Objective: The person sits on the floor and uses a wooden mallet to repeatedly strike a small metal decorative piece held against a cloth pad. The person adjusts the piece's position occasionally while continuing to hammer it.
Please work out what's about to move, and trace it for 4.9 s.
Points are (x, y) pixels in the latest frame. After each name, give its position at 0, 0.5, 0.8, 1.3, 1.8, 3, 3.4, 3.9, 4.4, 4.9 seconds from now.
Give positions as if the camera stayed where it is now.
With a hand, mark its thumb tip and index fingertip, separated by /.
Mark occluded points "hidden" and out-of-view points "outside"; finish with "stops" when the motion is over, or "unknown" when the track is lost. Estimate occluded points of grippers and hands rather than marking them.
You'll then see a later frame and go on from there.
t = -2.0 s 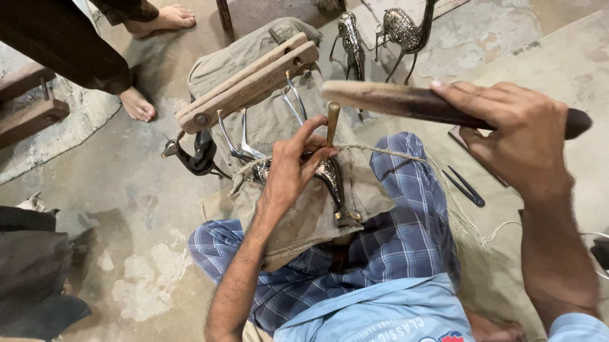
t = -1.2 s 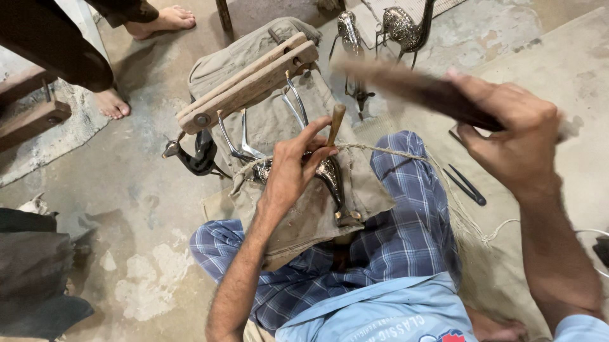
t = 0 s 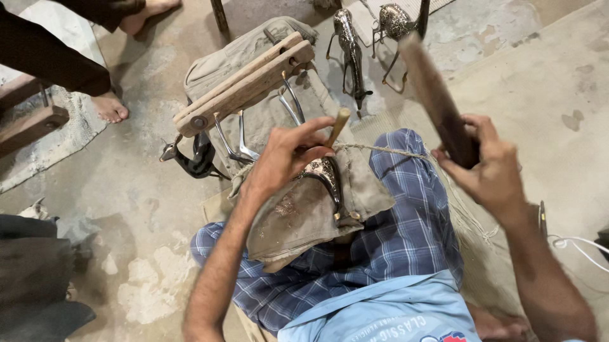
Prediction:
long wooden mallet: (442, 106) (422, 139) (434, 138) (425, 152) (427, 156) (424, 161) (429, 166) (470, 165) (468, 178) (457, 125)
slim brass-coloured chisel: (337, 129) (348, 137) (349, 137) (352, 141) (356, 145) (361, 142) (367, 148) (262, 146) (193, 263) (195, 211)
left hand: (327, 154)/(332, 120) (335, 155)/(348, 123) (336, 158)/(348, 126) (335, 159)/(350, 134) (337, 165)/(356, 138) (340, 160)/(359, 133) (345, 161)/(367, 140) (281, 156)/(280, 129) (210, 268)/(188, 263) (219, 214)/(188, 202)
right hand: (433, 151)/(453, 119) (433, 179)/(438, 134) (444, 173)/(455, 124) (448, 183)/(446, 142) (445, 184)/(451, 147) (444, 197)/(445, 153) (442, 200)/(450, 161) (444, 192)/(459, 169) (416, 188)/(425, 180) (412, 168)/(417, 162)

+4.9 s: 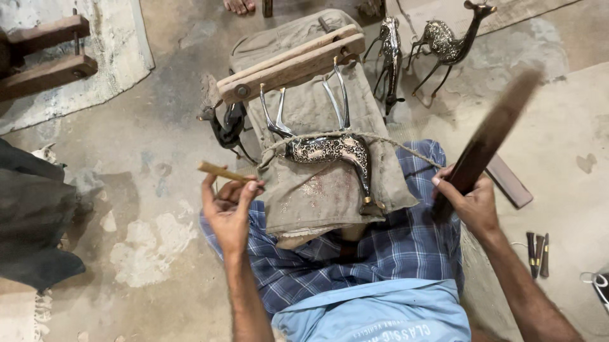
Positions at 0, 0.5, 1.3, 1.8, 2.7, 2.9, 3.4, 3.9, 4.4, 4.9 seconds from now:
long wooden mallet: (483, 147) (427, 110) (342, 169) (264, 169) (265, 87) (259, 88) (259, 91) (259, 90) (267, 90) (277, 82)
slim brass-coloured chisel: (228, 174) (263, 139) (263, 149) (258, 152) (249, 157) stops
engraved black metal deer figurine: (337, 148) (337, 148) (337, 148) (294, 155) (266, 147) stops
left hand: (250, 182)/(223, 165) (284, 158)/(256, 132) (279, 168)/(263, 141) (257, 166)/(228, 148) (268, 154)/(254, 147) (268, 154)/(255, 149) (267, 153)/(261, 151) (269, 153)/(266, 149) (269, 154)/(263, 149) (269, 154)/(260, 149)
right hand: (434, 180)/(439, 176) (424, 171)/(437, 131) (362, 201)/(366, 175) (295, 224)/(286, 185) (284, 94)/(227, 85) (265, 90)/(215, 93) (254, 94)/(213, 101) (246, 101)/(206, 103) (246, 102)/(212, 103) (248, 106)/(212, 103)

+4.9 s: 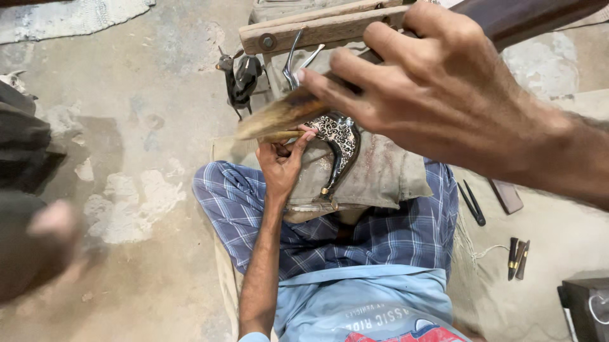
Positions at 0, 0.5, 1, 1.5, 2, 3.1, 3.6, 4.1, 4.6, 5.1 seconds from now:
long wooden mallet: (404, 62) (400, 66) (373, 81) (377, 77) (415, 75) (394, 72) (420, 68) (426, 67) (415, 70) (389, 79)
left hand: (307, 134)/(298, 126) (306, 134)/(293, 128) (309, 137)/(302, 128) (309, 140)/(305, 131) (294, 135)/(268, 126) (306, 134)/(280, 114) (306, 133)/(284, 124) (307, 132)/(283, 117) stops
right hand: (352, 82)/(308, 69) (346, 85)/(307, 66) (360, 84)/(318, 72) (365, 82)/(327, 69) (376, 88)/(337, 75) (369, 80)/(337, 62) (369, 74)/(331, 61) (379, 79)/(343, 61) (376, 79)/(342, 56) (388, 86)/(350, 59)

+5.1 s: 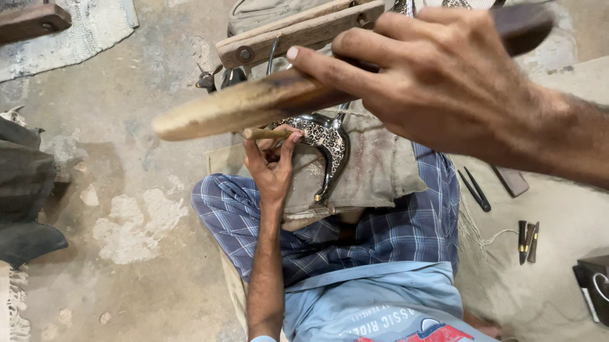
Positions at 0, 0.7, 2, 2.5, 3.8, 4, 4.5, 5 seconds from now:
long wooden mallet: (357, 76) (408, 66) (373, 64) (337, 72) (340, 85) (363, 76) (382, 66) (385, 63)
right hand: (357, 83)/(313, 61) (373, 70)/(331, 63) (369, 75)/(313, 52) (331, 70)/(274, 73) (321, 89)/(272, 84) (323, 94)/(272, 84) (330, 80)/(287, 79) (340, 84)/(294, 80)

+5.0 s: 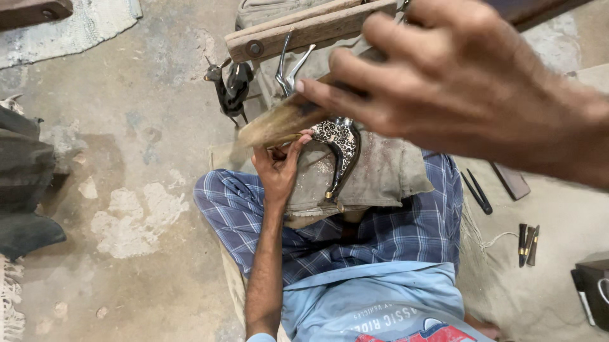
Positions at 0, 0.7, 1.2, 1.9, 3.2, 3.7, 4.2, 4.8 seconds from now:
long wooden mallet: (404, 63) (369, 87) (390, 81) (409, 71) (388, 72) (360, 91) (370, 91) (409, 71)
right hand: (357, 83)/(309, 77) (351, 99)/(298, 88) (367, 94)/(313, 82) (364, 86)/(317, 77) (373, 74)/(314, 76) (352, 94)/(303, 83) (360, 92)/(310, 85) (375, 76)/(326, 79)

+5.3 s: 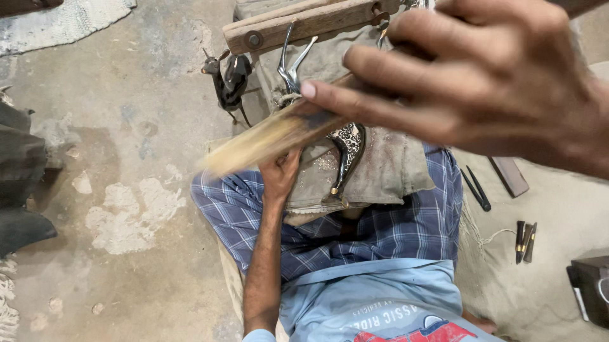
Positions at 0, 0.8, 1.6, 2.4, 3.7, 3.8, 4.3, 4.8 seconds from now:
long wooden mallet: (390, 84) (380, 61) (397, 58) (387, 60) (407, 64) (385, 78) (392, 43) (410, 52)
left hand: (297, 145)/(294, 136) (299, 129)/(283, 115) (304, 126)/(286, 113) (303, 127)/(285, 118) (299, 135)/(288, 132) (300, 138)/(292, 130) (302, 128)/(272, 109) (299, 127)/(279, 120)
right hand: (375, 91)/(328, 82) (399, 77)/(347, 35) (384, 58)/(330, 48) (385, 62)/(325, 47) (390, 85)/(340, 69) (380, 90)/(330, 71) (386, 47)/(331, 35) (386, 59)/(337, 54)

